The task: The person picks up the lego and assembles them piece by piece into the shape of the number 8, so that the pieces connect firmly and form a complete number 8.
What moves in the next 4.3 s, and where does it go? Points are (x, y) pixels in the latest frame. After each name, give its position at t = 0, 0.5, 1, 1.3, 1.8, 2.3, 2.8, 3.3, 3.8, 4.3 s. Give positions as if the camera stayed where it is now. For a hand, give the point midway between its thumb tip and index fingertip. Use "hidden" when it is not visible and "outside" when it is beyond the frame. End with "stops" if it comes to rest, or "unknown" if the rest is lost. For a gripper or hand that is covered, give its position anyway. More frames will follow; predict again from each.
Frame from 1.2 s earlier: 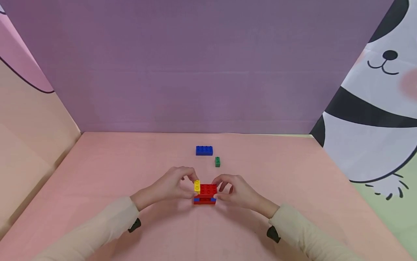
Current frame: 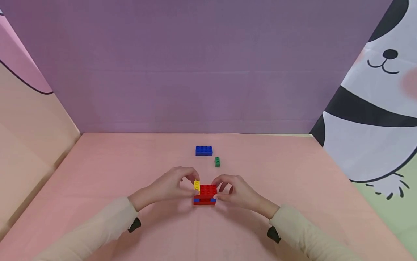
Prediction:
right hand: (221, 189) (221, 188) (221, 189) (220, 189) (221, 188) (222, 186) (224, 171) (226, 162) stops

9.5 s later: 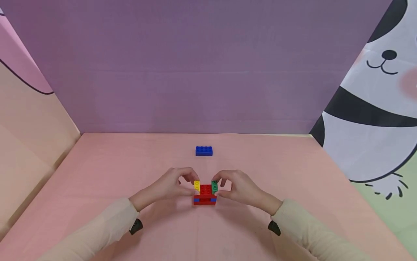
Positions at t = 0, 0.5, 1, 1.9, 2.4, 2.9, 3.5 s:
left hand: (206, 185) (206, 185) (207, 186) (206, 185) (206, 185) (206, 185) (205, 172)

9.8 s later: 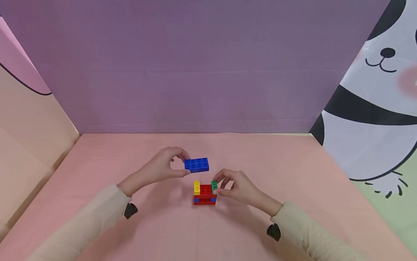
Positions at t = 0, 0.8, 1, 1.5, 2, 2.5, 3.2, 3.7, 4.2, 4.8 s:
large blue lego brick: (197, 165) (204, 181) (205, 182) stops
left hand: (198, 166) (205, 180) (206, 181) stops

